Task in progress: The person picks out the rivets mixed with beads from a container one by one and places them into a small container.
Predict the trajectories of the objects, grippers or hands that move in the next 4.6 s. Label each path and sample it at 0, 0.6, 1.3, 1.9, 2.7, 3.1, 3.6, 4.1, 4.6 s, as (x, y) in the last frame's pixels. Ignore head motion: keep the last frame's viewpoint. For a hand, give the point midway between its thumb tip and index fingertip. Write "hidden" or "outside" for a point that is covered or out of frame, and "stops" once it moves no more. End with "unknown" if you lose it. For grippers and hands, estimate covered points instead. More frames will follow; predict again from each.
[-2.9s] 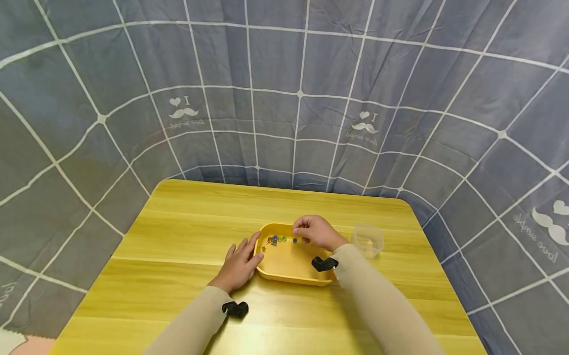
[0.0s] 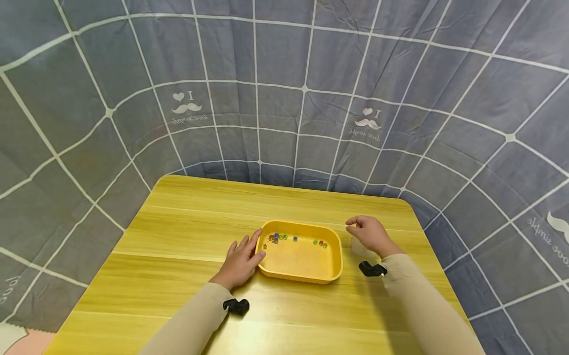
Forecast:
right hand: (344, 227) (303, 229) (283, 234) (272, 242) (271, 251) (270, 253) (267, 255) stops

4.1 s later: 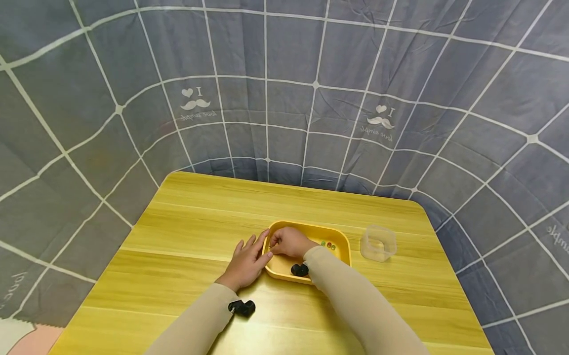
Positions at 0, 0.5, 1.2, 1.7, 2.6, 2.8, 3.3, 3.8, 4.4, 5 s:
small metal rivet: hidden hidden hidden hidden hidden hidden (277, 246) (281, 243) (289, 240) (297, 239)
right hand: (269, 251) (268, 251) (269, 251) (270, 250) (270, 250) (271, 250) (274, 249) (278, 247) (284, 244) (292, 242)

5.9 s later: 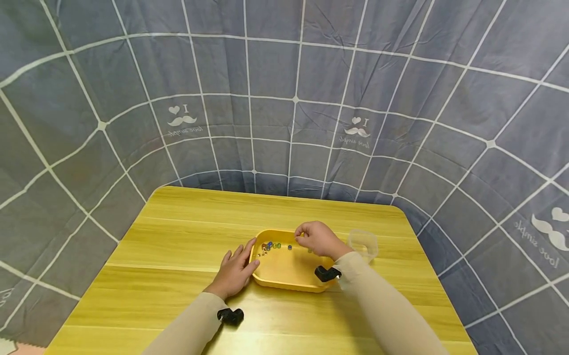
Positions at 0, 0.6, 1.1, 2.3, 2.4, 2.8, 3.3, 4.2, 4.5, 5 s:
small metal rivet: (297, 238) (319, 234) (342, 232) (371, 230) (372, 231) (374, 230) (375, 231) hidden hidden hidden
right hand: (292, 240) (315, 236) (339, 236) (369, 233) (370, 233) (372, 233) (373, 233) (365, 230) (347, 230) (309, 236)

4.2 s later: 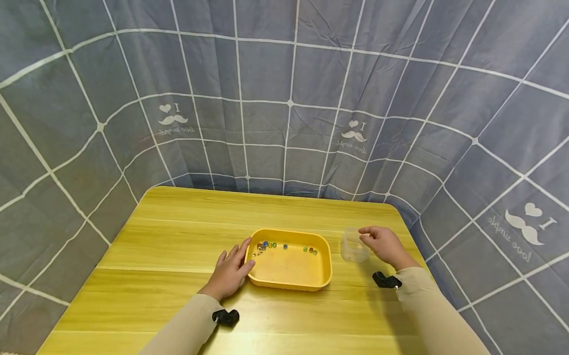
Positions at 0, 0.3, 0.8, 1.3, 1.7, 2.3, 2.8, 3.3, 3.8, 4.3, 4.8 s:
right hand: (357, 235) (339, 235) (300, 242) (272, 248) (263, 251) (258, 257) (257, 257) (253, 260) (253, 265) (251, 270) (251, 271)

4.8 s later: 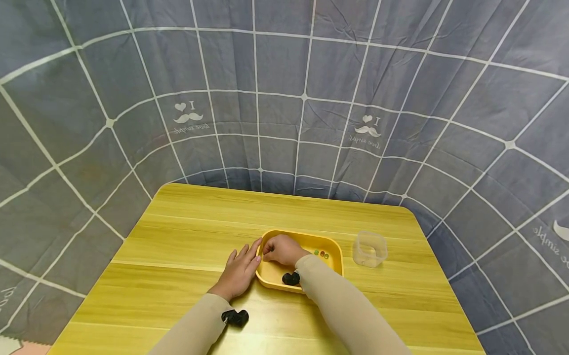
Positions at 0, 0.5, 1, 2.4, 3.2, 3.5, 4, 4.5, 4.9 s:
small metal rivet: hidden hidden hidden (267, 257) (265, 258) (265, 257) (269, 254) (277, 250) (284, 245)
right hand: (261, 259) (263, 257) (261, 260) (264, 259) (263, 260) (262, 260) (266, 256) (274, 252) (282, 246)

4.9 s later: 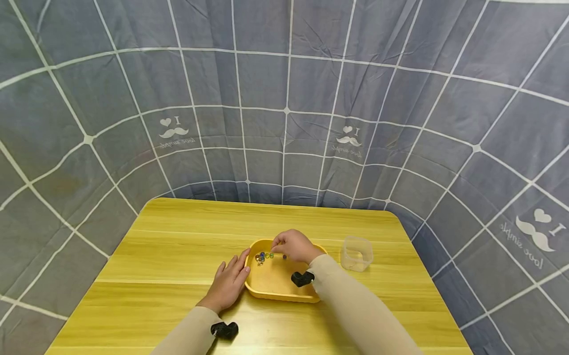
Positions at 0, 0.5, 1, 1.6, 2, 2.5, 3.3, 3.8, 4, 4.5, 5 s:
small metal rivet: (271, 251) (294, 241) (324, 237) (347, 242) (356, 245) (357, 247) hidden hidden hidden hidden hidden
right hand: (269, 252) (290, 242) (321, 238) (344, 243) (353, 246) (354, 248) (343, 246) (303, 245) (288, 249) (264, 257) (253, 262)

